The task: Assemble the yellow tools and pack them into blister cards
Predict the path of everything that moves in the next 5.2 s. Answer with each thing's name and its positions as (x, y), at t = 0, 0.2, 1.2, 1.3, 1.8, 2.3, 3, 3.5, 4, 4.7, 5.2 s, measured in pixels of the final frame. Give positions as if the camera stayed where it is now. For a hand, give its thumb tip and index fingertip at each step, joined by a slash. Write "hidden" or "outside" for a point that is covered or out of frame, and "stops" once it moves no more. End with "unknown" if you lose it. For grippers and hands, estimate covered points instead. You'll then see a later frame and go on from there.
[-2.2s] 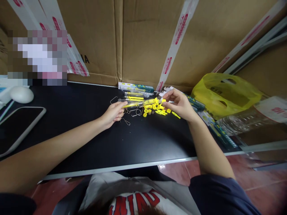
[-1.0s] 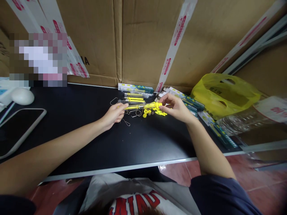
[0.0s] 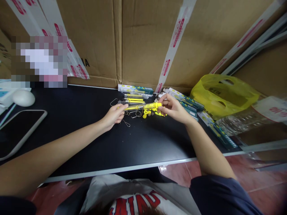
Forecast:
clear tube tool with yellow cap: (142, 107) (141, 107) (142, 107) (142, 107) (142, 107) (142, 107) (142, 105) (143, 105) (150, 109) (149, 114) (149, 116)
left hand: (130, 105)/(122, 110) (130, 105)/(122, 110) (129, 105)/(122, 110) (129, 105)/(122, 110) (129, 105)/(122, 110) (129, 105)/(122, 110) (129, 104)/(122, 110) (133, 109)/(131, 111) (135, 128)/(141, 121) (137, 135)/(148, 121) (139, 139)/(148, 130)
right hand: (158, 108)/(161, 105) (159, 107)/(161, 105) (159, 105)/(161, 107) (159, 104)/(161, 110) (162, 100)/(159, 109) (159, 103)/(161, 108) (157, 106)/(157, 100) (160, 102)/(159, 98) (166, 97)/(163, 91) (161, 101)/(158, 95) (160, 101)/(158, 98)

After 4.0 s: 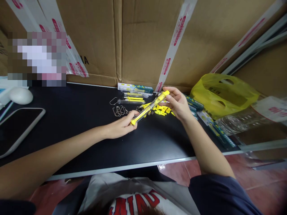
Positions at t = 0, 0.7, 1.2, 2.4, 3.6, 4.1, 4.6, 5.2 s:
clear tube tool with yellow cap: (150, 107) (149, 113) (149, 115) (146, 113) (144, 107) (144, 107) stops
left hand: (135, 127)/(141, 120) (137, 134)/(148, 120) (139, 138)/(148, 129) (136, 121)/(142, 113) (133, 115)/(140, 110) (131, 116)/(140, 111) (135, 114)/(139, 108) (136, 116)/(139, 110)
right hand: (166, 96)/(164, 90) (162, 100)/(158, 94) (161, 100)/(158, 97) (162, 102)/(158, 97) (161, 100)/(159, 99) (162, 98)/(163, 103) (162, 101)/(160, 98) (162, 102)/(160, 98)

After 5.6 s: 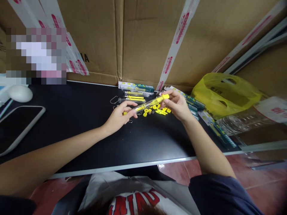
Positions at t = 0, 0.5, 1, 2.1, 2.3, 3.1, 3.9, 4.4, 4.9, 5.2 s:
clear tube tool with yellow cap: (146, 105) (147, 101) (148, 100) (148, 100) (149, 99) (149, 100) (151, 100) (152, 101) (154, 102) (154, 102)
left hand: (136, 110)/(136, 107) (129, 104)/(126, 106) (127, 105)/(126, 107) (128, 103)/(123, 106) (128, 104)/(124, 106) (129, 103)/(129, 102) (131, 105)/(130, 103) (134, 108)/(132, 106) (138, 114)/(134, 112) (138, 114)/(134, 113)
right hand: (164, 101)/(163, 96) (163, 99)/(164, 94) (163, 98)/(164, 94) (162, 98)/(166, 92) (163, 97)/(167, 93) (165, 96)/(164, 92) (167, 97)/(166, 92) (168, 95)/(170, 91) (169, 95)/(174, 95) (169, 95)/(171, 91)

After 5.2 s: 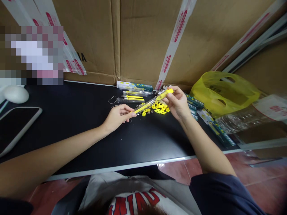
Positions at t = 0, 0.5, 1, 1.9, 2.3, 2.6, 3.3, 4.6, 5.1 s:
left hand: (137, 114)/(133, 113) (137, 115)/(133, 113) (137, 115)/(133, 114) (131, 106)/(125, 110) (131, 106)/(127, 111) (131, 106)/(126, 111) (131, 106)/(125, 110) (133, 108)/(128, 112) (133, 109)/(128, 112)
right hand: (167, 94)/(170, 90) (167, 94)/(169, 89) (167, 94)/(173, 95) (166, 94)/(171, 91) (166, 95)/(172, 93) (165, 95)/(169, 90) (164, 100)/(167, 94) (165, 95)/(169, 92) (165, 95)/(171, 87)

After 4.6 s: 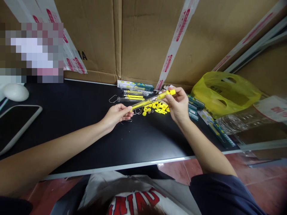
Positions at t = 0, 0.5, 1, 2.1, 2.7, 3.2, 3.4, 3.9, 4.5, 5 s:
right hand: (166, 95)/(171, 92) (167, 95)/(172, 87) (167, 95)/(174, 93) (168, 96)/(175, 97) (168, 96)/(173, 96) (169, 96)/(174, 97) (169, 95)/(176, 96) (168, 96)/(171, 92) (168, 96)/(170, 92) (168, 95)/(171, 89)

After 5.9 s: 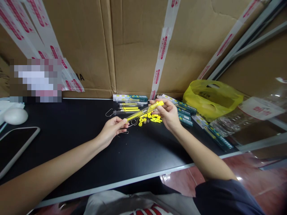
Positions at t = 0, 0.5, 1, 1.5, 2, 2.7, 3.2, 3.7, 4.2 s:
clear tube tool with yellow cap: (144, 112) (143, 112) (140, 109) (139, 110) (138, 110) (137, 110) (137, 112) (133, 119) (133, 119)
left hand: (128, 120)/(124, 123) (127, 118)/(122, 122) (122, 112)/(122, 117) (121, 112)/(121, 114) (120, 112)/(120, 112) (119, 110)/(119, 111) (121, 112)/(120, 114) (127, 121)/(127, 119) (127, 121)/(127, 119)
right hand: (157, 106)/(156, 101) (157, 106)/(157, 103) (157, 106)/(156, 102) (156, 110)/(156, 105) (155, 110)/(156, 106) (154, 111)/(158, 108) (154, 113)/(158, 108) (149, 120)/(149, 114) (148, 120)/(150, 115)

